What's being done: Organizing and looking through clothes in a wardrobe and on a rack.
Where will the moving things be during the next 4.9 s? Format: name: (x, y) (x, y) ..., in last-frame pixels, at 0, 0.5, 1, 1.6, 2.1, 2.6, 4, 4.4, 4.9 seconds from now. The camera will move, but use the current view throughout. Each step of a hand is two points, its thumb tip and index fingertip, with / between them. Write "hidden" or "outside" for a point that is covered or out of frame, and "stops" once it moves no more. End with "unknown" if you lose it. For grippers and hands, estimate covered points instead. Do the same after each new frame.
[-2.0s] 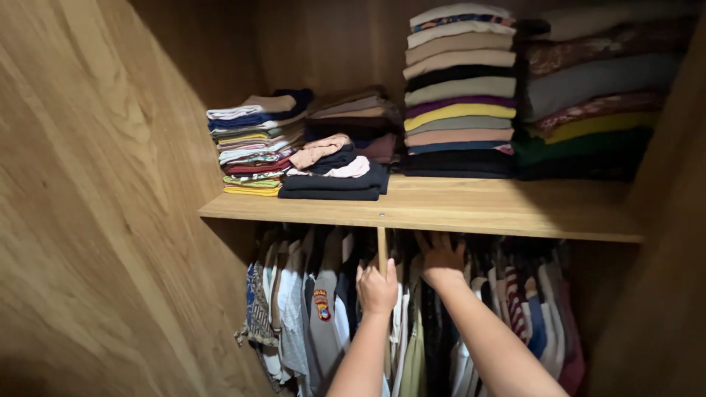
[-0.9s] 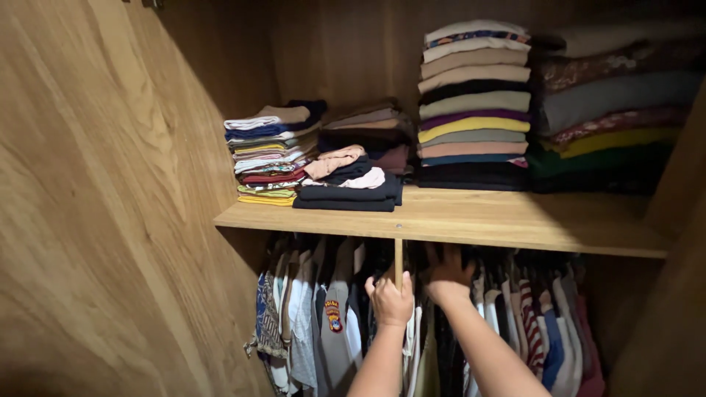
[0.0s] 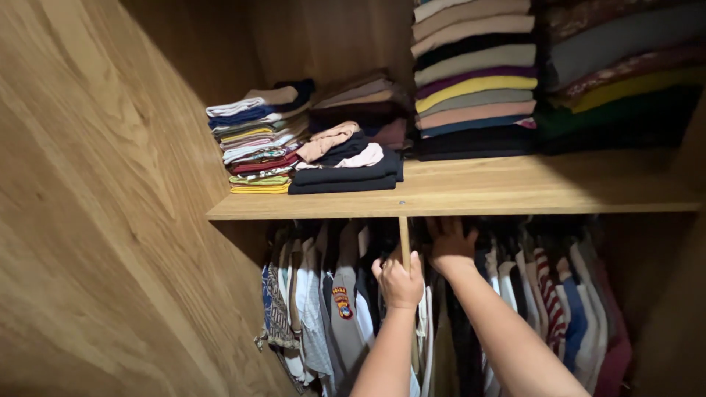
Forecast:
gray uniform shirt with badge: (344, 312) (344, 312) (344, 312) (344, 312) (375, 335) hidden hidden (367, 336) (359, 315)
left hand: (415, 254)/(407, 246) (416, 255)/(407, 246) (424, 257)/(415, 239) (438, 293)/(424, 263) (380, 226)/(375, 206) (388, 214)/(385, 201) (383, 244)/(368, 217) (370, 223)/(360, 207) (354, 230)/(337, 211)
right hand: (421, 247)/(430, 212) (416, 250)/(430, 217) (423, 238)/(421, 233) (417, 264)/(425, 257) (425, 267)/(435, 263) (426, 267)/(437, 265) (422, 268)/(432, 258) stops

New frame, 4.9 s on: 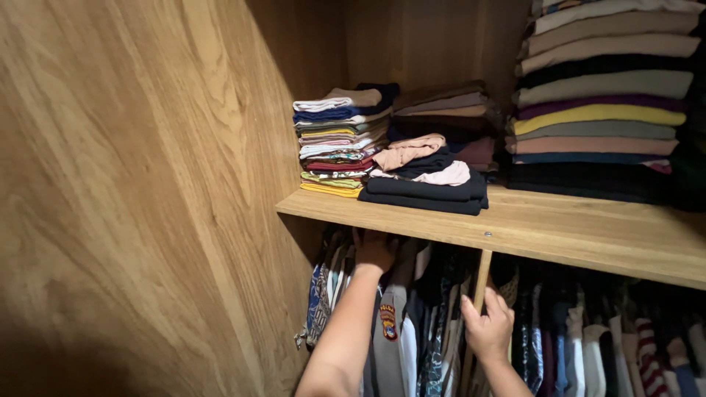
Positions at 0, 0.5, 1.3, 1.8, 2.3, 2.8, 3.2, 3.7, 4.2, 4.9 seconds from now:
left hand: (397, 242)/(384, 219) (398, 246)/(390, 222) (382, 237)/(369, 215) (383, 243)/(376, 217) (408, 243)/(386, 218) (408, 241)/(387, 217) (409, 239)/(402, 215) (407, 242)/(405, 226) (438, 266)/(425, 237) (429, 285)/(427, 254)

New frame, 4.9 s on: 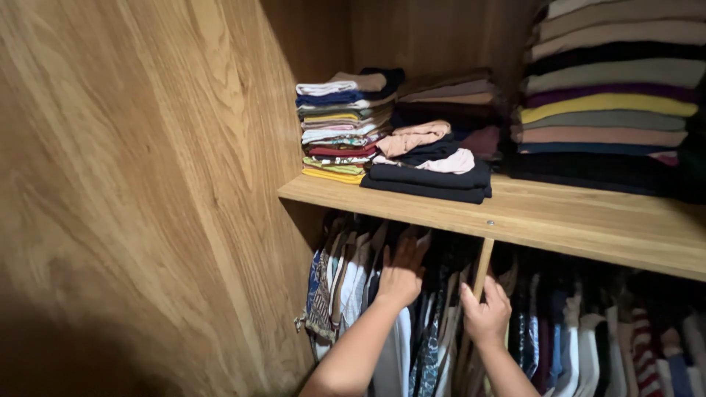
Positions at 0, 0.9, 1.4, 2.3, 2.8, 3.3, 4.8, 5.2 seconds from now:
gray uniform shirt with badge: hidden (396, 321) (396, 321) (396, 321) (396, 321) (421, 309) (403, 316) (402, 313)
pale blue shirt: (353, 289) (353, 289) (353, 289) (353, 289) (373, 281) (387, 306) (359, 323) (359, 329)
left hand: (424, 269)/(423, 239) (376, 281)/(364, 267) (347, 264)/(329, 251) (389, 286)/(357, 266) (375, 301)/(364, 289) (405, 303)/(394, 287) (323, 315)/(324, 309) (345, 317)/(337, 316)
right hand: (463, 285)/(476, 277) (466, 288)/(480, 283) (468, 288)/(481, 279) (467, 288)/(482, 277) (468, 288)/(482, 278) (471, 288)/(484, 282) (416, 346)/(417, 330) (411, 346)/(414, 344)

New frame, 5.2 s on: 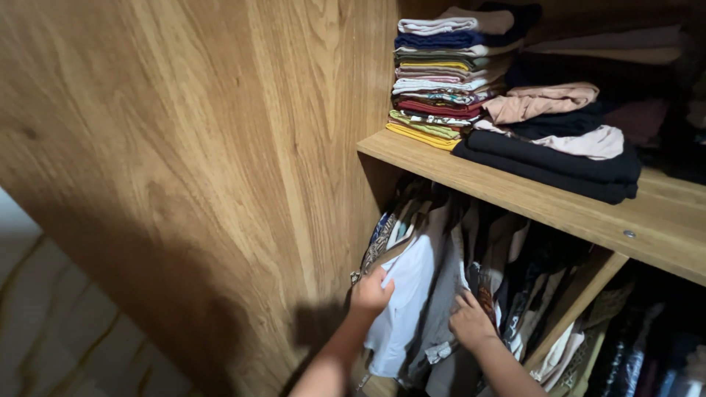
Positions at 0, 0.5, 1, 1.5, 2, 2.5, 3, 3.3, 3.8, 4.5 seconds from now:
teal shirt on red hanger: (399, 232) (399, 232) (399, 232) (399, 232) (399, 232) (395, 266) (404, 274) (402, 283) (420, 269) (424, 280)
gray uniform shirt with badge: (452, 292) (446, 332) (444, 319) (446, 331) hidden hidden hidden hidden hidden hidden
pale blue shirt: (404, 296) (419, 280) (405, 304) (408, 353) (403, 334) (416, 336) (424, 338) (428, 336) (434, 335) (434, 335)
brown patterned garment: (377, 247) (377, 247) (377, 247) (377, 247) (377, 247) (362, 257) (371, 263) (378, 268) stops
white shirt: (386, 269) (386, 269) (386, 269) (386, 269) (384, 241) (390, 238) (393, 252) (395, 251) (403, 261) (414, 251)
left hand: (392, 280)/(384, 277) (419, 315)/(423, 297) (419, 294)/(422, 281) (438, 299)/(430, 279) (402, 266)/(396, 245) (388, 258)/(383, 254) (402, 289)/(390, 273) (393, 282)/(390, 282) (413, 305)/(407, 308) (419, 261)/(410, 246)
right hand: (454, 324)/(458, 323) (435, 288)/(431, 285) (437, 272)/(433, 264) (435, 268)/(423, 235) (436, 260)/(428, 239) (452, 263)/(436, 242) (454, 266)/(435, 246) (454, 266)/(436, 246) (455, 265)/(437, 243) (447, 265)/(428, 243)

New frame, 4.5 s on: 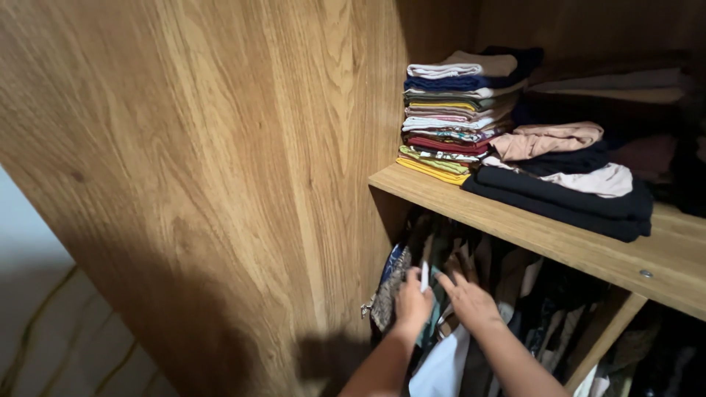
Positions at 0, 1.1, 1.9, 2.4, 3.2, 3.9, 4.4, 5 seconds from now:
teal shirt on red hanger: (435, 309) (433, 312) (431, 309) (432, 306) (429, 310) (415, 311) stops
pale blue shirt: (442, 364) (439, 356) (437, 353) (440, 345) (437, 353) (436, 346) (434, 344) (437, 352)
brown patterned garment: (386, 298) (415, 321) (415, 318) (412, 315) (409, 321) hidden hidden hidden
blue patterned garment: (390, 265) (393, 267) (394, 257) hidden hidden (375, 275) stops
white shirt: (424, 278) hidden hidden hidden hidden (392, 344) (387, 340) (394, 346)
left hand: (429, 289)/(420, 273) (404, 273)/(397, 262) (400, 279)/(399, 270) (403, 275)/(401, 255) (402, 256)/(399, 254) (414, 276)/(414, 264) (410, 282)/(406, 260) (432, 264)/(428, 251)
right hand: (458, 293)/(438, 270) (449, 304)/(421, 268) (446, 304)/(418, 263) (446, 300)/(423, 264) (445, 305)/(419, 269) (444, 301)/(431, 262) (439, 294)/(438, 254) (444, 301)/(442, 263)

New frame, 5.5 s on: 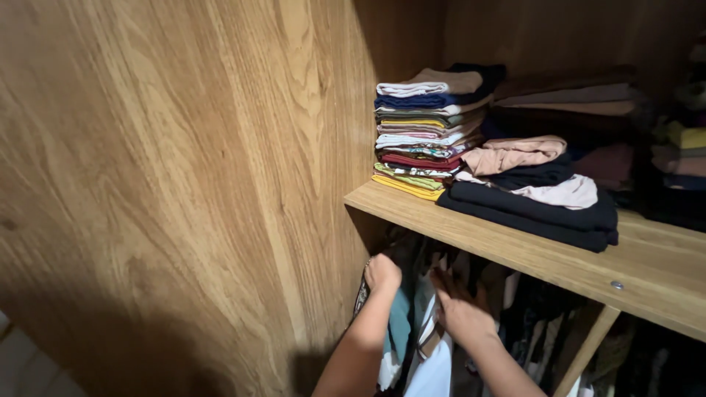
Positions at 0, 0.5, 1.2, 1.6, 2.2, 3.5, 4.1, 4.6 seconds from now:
teal shirt on red hanger: (399, 320) (405, 322) (423, 311) outside outside outside outside (333, 334)
pale blue shirt: (431, 364) (433, 359) hidden hidden (391, 345) hidden (386, 395) (394, 346)
white shirt: (387, 366) (364, 350) (364, 350) (364, 350) (364, 350) (364, 350) (364, 350) hidden
left hand: (388, 265)/(387, 265) (403, 258)/(402, 252) (430, 334)/(423, 328) (422, 353)/(426, 348) (474, 366)/(463, 355) (414, 358)/(418, 363) (338, 361)/(339, 374) (355, 300)/(355, 310)
right hand: (436, 314)/(436, 276) (437, 311)/(432, 267) (423, 322)/(421, 330) (528, 395)/(509, 386) outside outside/(465, 393) (408, 297)/(416, 284) (399, 275)/(398, 263)

